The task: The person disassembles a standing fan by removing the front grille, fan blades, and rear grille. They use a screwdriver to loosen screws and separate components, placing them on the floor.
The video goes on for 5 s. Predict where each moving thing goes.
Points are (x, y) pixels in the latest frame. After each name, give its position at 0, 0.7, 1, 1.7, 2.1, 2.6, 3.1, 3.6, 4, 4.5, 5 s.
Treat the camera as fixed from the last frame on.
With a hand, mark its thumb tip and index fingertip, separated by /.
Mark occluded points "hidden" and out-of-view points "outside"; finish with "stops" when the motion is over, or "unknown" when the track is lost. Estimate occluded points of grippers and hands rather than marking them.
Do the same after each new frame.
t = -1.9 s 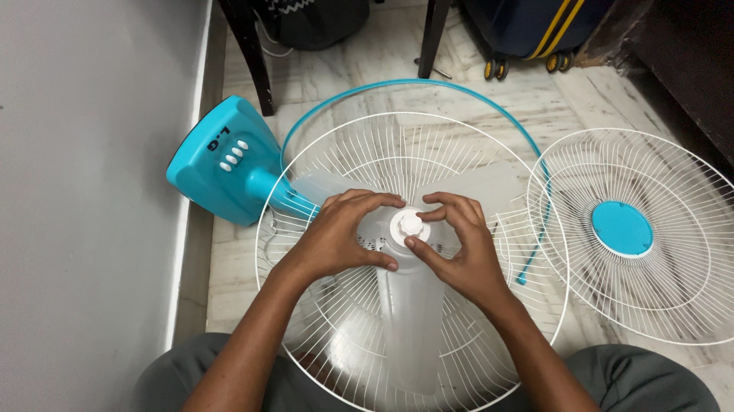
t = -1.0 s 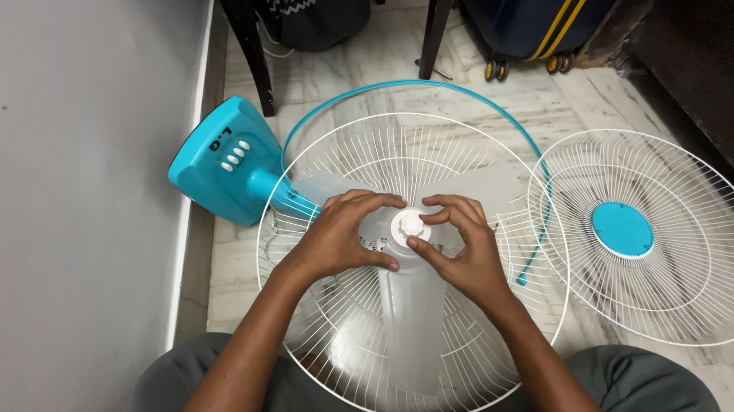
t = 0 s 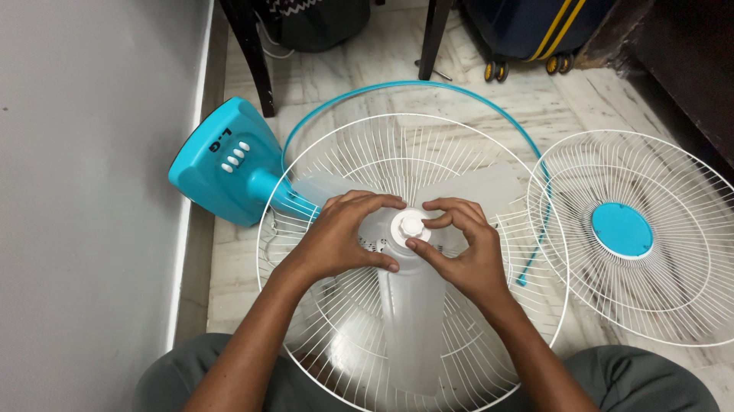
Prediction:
right hand: (409, 247)/(425, 233) (409, 250)/(420, 224) (409, 251)/(426, 236) (408, 252)/(420, 225) (406, 254)/(427, 210) (404, 256)/(421, 225) (399, 264)/(413, 205) (401, 259)/(422, 228) (396, 267)/(411, 210) (403, 258)/(424, 232) (399, 268)/(409, 212)

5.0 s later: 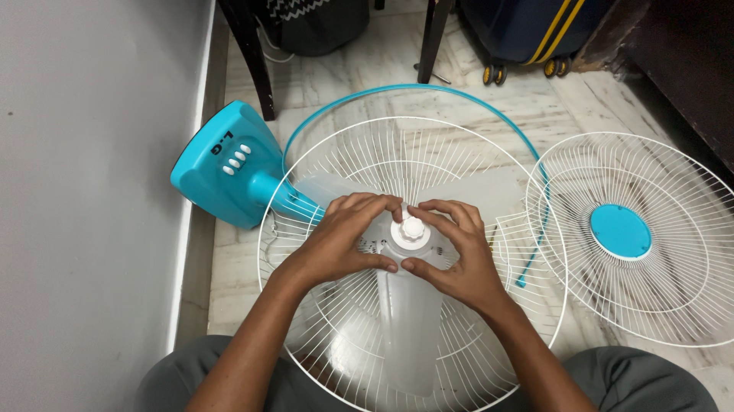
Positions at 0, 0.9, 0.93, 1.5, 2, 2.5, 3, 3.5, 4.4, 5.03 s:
white round blade cap: (411, 231) (411, 230) (412, 231) (410, 231) (499, 207) (669, 232) (601, 247) (592, 254) (599, 253) (606, 251)
translucent three-blade fan propeller: (409, 243) (409, 243) (409, 243) (409, 243) (409, 243) (409, 243) (409, 243) (409, 243) (409, 243) (402, 222)
left hand: (396, 281)/(402, 218) (396, 281)/(400, 218) (396, 281)/(400, 218) (394, 284)/(411, 207) (395, 277)/(408, 197) (392, 274)/(399, 198) (398, 274)/(408, 221) (408, 274)/(401, 198) (409, 273)/(397, 195) (350, 215)/(343, 225)
right hand: (399, 270)/(409, 215) (405, 258)/(420, 208) (405, 257)/(418, 208) (407, 249)/(421, 230) (489, 225)/(510, 208) (647, 236)/(671, 226) (569, 253)/(602, 234) (561, 259)/(601, 242) (592, 208)/(615, 199) (442, 227)/(428, 229)

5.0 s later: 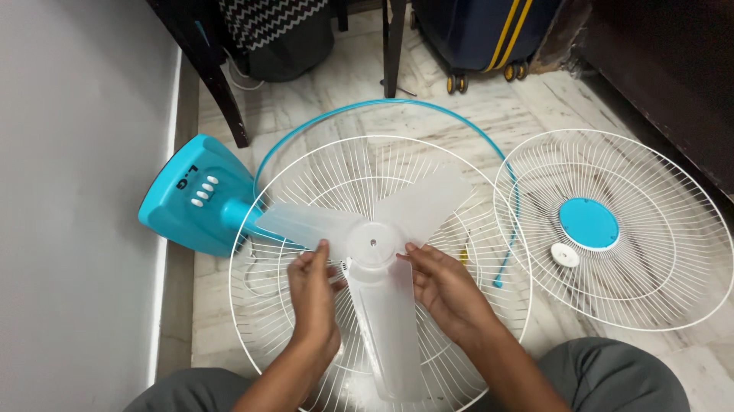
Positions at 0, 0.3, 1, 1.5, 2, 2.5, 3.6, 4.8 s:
translucent three-blade fan propeller: (373, 245) (377, 247) (376, 246) (375, 242) (374, 240) (384, 195) (601, 220) (581, 223)
left hand: (323, 243)/(319, 253) (365, 242)/(373, 251) (374, 242)/(373, 245) (372, 238)/(370, 237) (341, 228)/(372, 235) (335, 222)/(357, 216) (374, 275)/(373, 229) (378, 279)/(367, 244)
right hand: (412, 246)/(401, 249) (403, 249)/(395, 247) (394, 256)/(391, 249) (398, 249)/(391, 246) (389, 305)/(388, 297) (421, 293)/(418, 284) (565, 235)/(572, 233) (562, 217)/(590, 211)

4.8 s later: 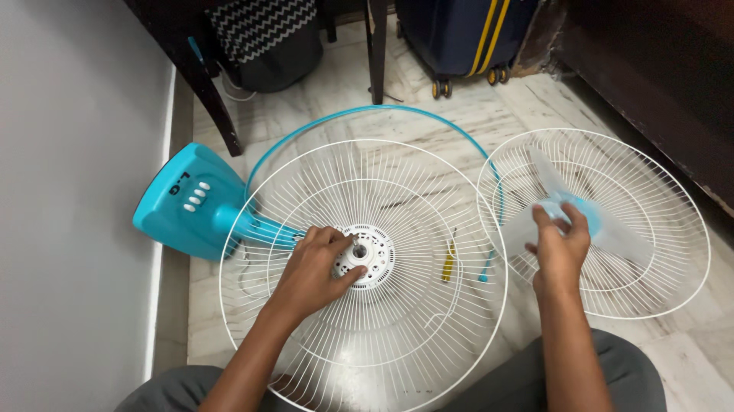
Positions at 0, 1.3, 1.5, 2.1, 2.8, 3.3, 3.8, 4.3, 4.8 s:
left hand: (363, 274)/(352, 242) (375, 268)/(354, 251) (379, 265)/(352, 257) (357, 284)/(363, 238) (366, 283)/(352, 249) (376, 281)/(344, 255) (390, 275)/(346, 268) (346, 269)/(370, 242) (350, 275)/(363, 239)
right hand: (536, 209)/(563, 204) (368, 287)/(384, 238) (370, 285)/(382, 238) (367, 289)/(381, 239) (370, 288)/(384, 238) (366, 297)/(384, 241) stops

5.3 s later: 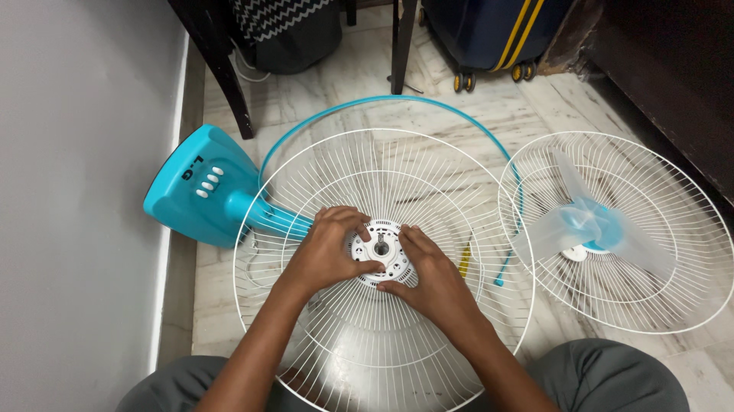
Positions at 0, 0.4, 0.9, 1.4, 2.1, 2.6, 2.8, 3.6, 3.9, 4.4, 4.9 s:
left hand: (380, 273)/(367, 240) (390, 265)/(363, 256) (386, 276)/(376, 230) (371, 271)/(374, 234) (393, 265)/(364, 251) (399, 254)/(372, 249) (388, 280)/(367, 238) (383, 276)/(367, 241) (397, 264)/(369, 242) (370, 282)/(367, 228) (371, 268)/(376, 236)

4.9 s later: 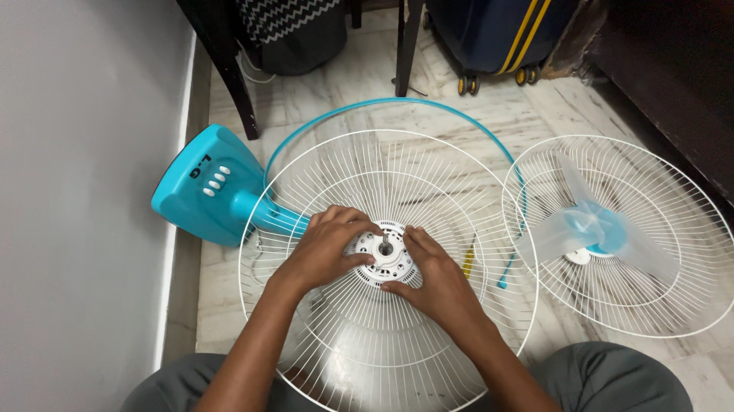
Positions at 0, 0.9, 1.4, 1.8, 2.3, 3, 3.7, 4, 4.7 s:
left hand: (374, 268)/(379, 236) (402, 265)/(368, 260) (372, 274)/(382, 236) (384, 276)/(372, 242) (401, 273)/(365, 251) (367, 263)/(388, 236) (404, 269)/(376, 237) (403, 287)/(386, 215) (385, 279)/(380, 233)

